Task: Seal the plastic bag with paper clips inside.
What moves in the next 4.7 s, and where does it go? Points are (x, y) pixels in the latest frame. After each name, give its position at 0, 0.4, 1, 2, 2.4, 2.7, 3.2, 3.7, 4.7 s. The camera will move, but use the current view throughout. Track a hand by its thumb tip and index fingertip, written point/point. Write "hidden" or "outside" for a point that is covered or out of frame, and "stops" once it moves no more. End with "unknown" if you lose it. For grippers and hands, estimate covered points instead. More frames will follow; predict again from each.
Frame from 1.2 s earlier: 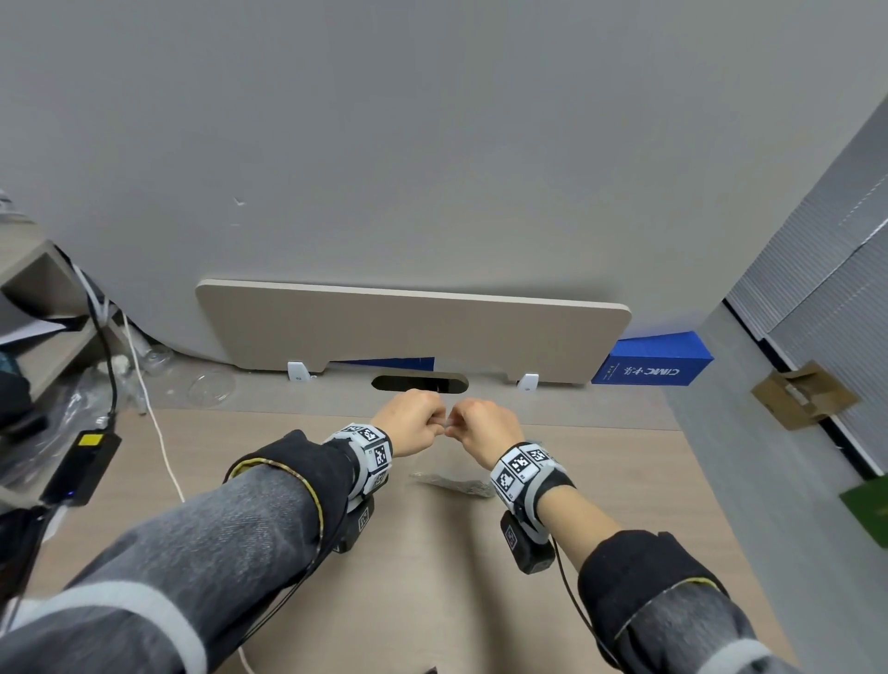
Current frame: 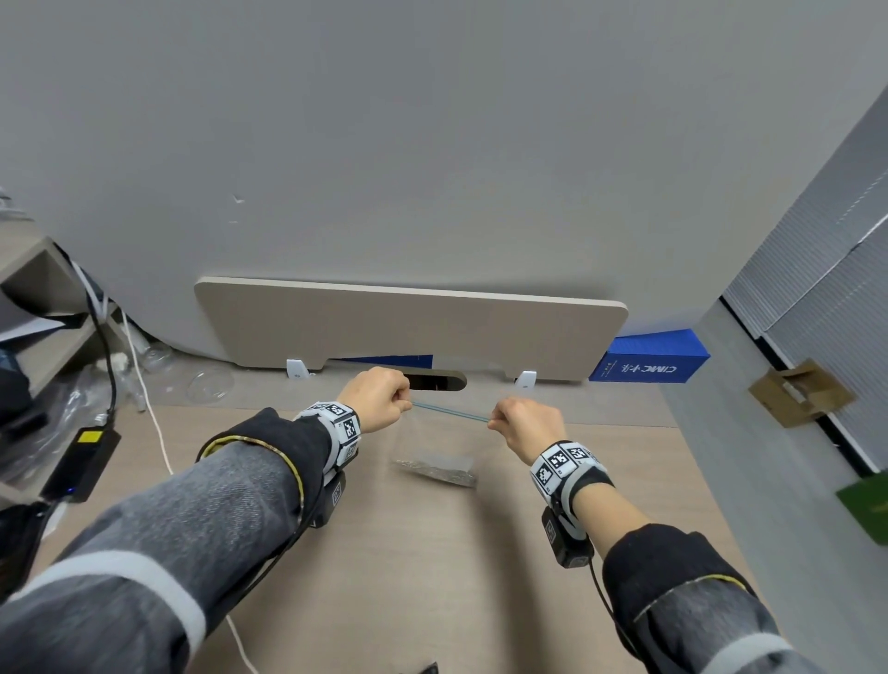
clear plastic bag of paper clips: (444, 447) (442, 451) (451, 466) (450, 454) (450, 470) (448, 471) (455, 447) (504, 453) (558, 466)
left hand: (407, 402)/(398, 407) (413, 425)/(408, 388) (453, 426)/(447, 429) (425, 412)/(422, 420) (432, 431)/(432, 438) (448, 431)/(434, 430) (420, 409)/(413, 415) (470, 412)/(456, 417) (515, 427)/(516, 404)
right hand: (490, 416)/(497, 419) (498, 438)/(485, 438) (480, 427)/(475, 429) (490, 425)/(502, 428) (480, 451)/(486, 422) (464, 434)/(466, 436) (518, 429)/(508, 434) (564, 431)/(565, 439) (609, 431)/(603, 413)

